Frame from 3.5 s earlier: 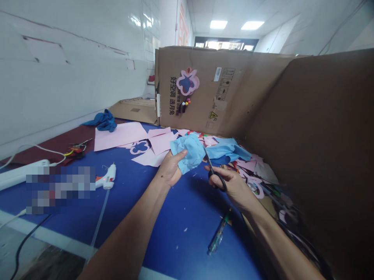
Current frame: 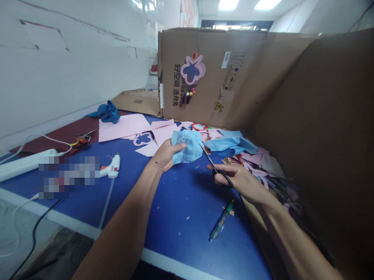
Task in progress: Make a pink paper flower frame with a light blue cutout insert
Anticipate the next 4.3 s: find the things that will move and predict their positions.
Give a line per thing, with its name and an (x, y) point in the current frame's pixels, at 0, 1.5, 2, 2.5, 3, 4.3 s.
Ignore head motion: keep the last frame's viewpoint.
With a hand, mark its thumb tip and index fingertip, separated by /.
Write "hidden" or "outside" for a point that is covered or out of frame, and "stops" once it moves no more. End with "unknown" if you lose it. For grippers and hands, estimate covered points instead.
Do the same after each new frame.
right hand: (212, 177)/(205, 169) (213, 172)/(204, 167) (215, 171)/(203, 167) (215, 168)/(203, 164) (213, 166)/(202, 163) (208, 169)/(200, 165)

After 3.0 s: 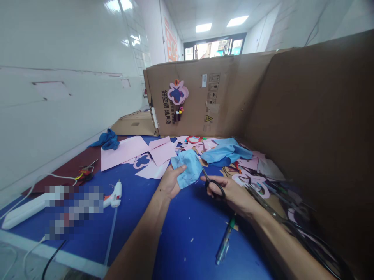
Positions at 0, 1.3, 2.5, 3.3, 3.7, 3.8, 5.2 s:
small light blue fabric piece: (188, 167) (187, 168) (187, 170) (187, 170) (186, 170) (186, 170) (188, 183)
black-handled scissors: (209, 180) (207, 182) (207, 182) (208, 182) (207, 182) (207, 183) (212, 189)
left hand: (189, 166)/(187, 159) (188, 164)/(187, 160) (190, 165)/(189, 161) (191, 166)/(189, 161) (190, 167)/(188, 161) (189, 166)/(188, 160) (190, 171)/(188, 170)
right hand: (207, 184)/(199, 180) (203, 186)/(198, 182) (204, 186)/(198, 181) (204, 186)/(199, 182) (204, 187)/(199, 182) (204, 188)/(199, 182) (209, 198)/(203, 190)

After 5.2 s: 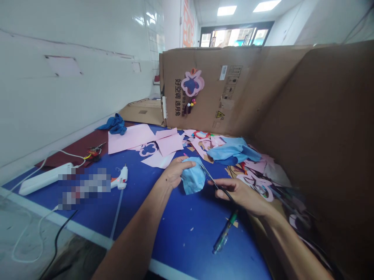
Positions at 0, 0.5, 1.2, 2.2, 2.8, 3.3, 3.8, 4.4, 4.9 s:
small light blue fabric piece: (193, 176) (194, 177) (196, 179) (196, 180) (195, 181) (195, 182) (203, 188) (210, 200) (217, 180)
black-handled scissors: (217, 185) (217, 186) (218, 186) (219, 187) (220, 188) (222, 180) (234, 175) (229, 179) (243, 173)
left hand: (198, 165)/(195, 163) (199, 167)/(196, 165) (202, 169)/(197, 167) (202, 171)/(198, 169) (203, 172)/(197, 170) (203, 172)/(196, 170) (214, 181)/(206, 178) (224, 196)/(217, 191) (219, 179)/(218, 176)
right hand: (214, 193)/(207, 184) (213, 193)/(207, 184) (214, 194)/(206, 184) (215, 194)/(208, 187) (217, 197)/(209, 188) (218, 185)/(213, 183) (221, 177)/(230, 175) (218, 186)/(226, 179) (230, 170)/(241, 168)

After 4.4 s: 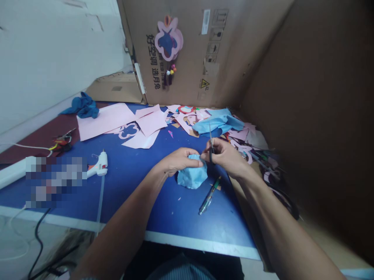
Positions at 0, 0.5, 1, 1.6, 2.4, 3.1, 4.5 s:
small light blue fabric piece: (193, 173) (199, 152) (197, 150) (181, 140) (170, 135) (171, 135) (178, 137)
black-handled scissors: (211, 149) (224, 142) (220, 142) (211, 143) (203, 151) (212, 149) (206, 149)
left hand: (206, 167)/(200, 163) (200, 151)/(201, 149) (199, 145)/(197, 141) (181, 135)/(179, 130) (169, 129)/(167, 124) (169, 129)/(167, 123) (178, 131)/(177, 126)
right hand: (200, 158)/(208, 150) (212, 141)/(222, 138) (208, 143)/(217, 139) (201, 152)/(202, 143) (202, 154)/(194, 155) (214, 152)/(203, 154) (206, 153)/(195, 153)

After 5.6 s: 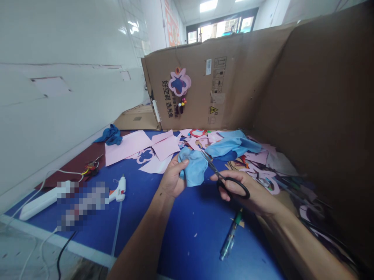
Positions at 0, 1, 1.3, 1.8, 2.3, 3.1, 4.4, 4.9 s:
small light blue fabric piece: (193, 166) (192, 165) (192, 165) (192, 165) (192, 167) (191, 170) (190, 176) (191, 176)
black-handled scissors: (220, 177) (220, 177) (220, 178) (221, 178) (224, 181) (226, 184) (229, 190) (228, 191)
left hand: (193, 161)/(191, 155) (191, 160)/(190, 155) (191, 160)/(189, 155) (190, 161)/(190, 155) (191, 163)/(191, 156) (192, 164)/(192, 160) (193, 170)/(195, 166) (194, 170)/(195, 167)
right hand: (221, 183)/(210, 180) (220, 184)/(209, 180) (219, 185)/(209, 180) (218, 186)/(210, 181) (221, 189)/(214, 184) (222, 193)/(216, 187) (225, 201)/(218, 193) (227, 203)/(219, 194)

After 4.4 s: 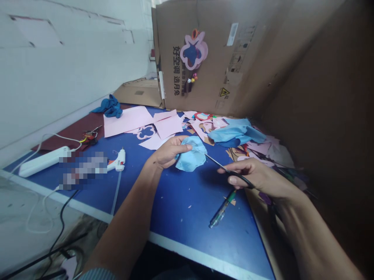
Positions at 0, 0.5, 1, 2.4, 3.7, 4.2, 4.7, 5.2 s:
small light blue fabric piece: (192, 154) (193, 154) (194, 153) (198, 153) (201, 150) stops
black-handled scissors: (228, 171) (227, 173) (227, 170) (227, 168) (225, 163) stops
left hand: (196, 148)/(198, 145) (197, 148)/(198, 146) (198, 147)/(199, 144) (202, 147)/(202, 144) (205, 143)/(203, 139) stops
right hand: (224, 180)/(216, 173) (225, 182)/(216, 175) (226, 178)/(217, 174) (225, 174)/(216, 170) (223, 169)/(214, 164) stops

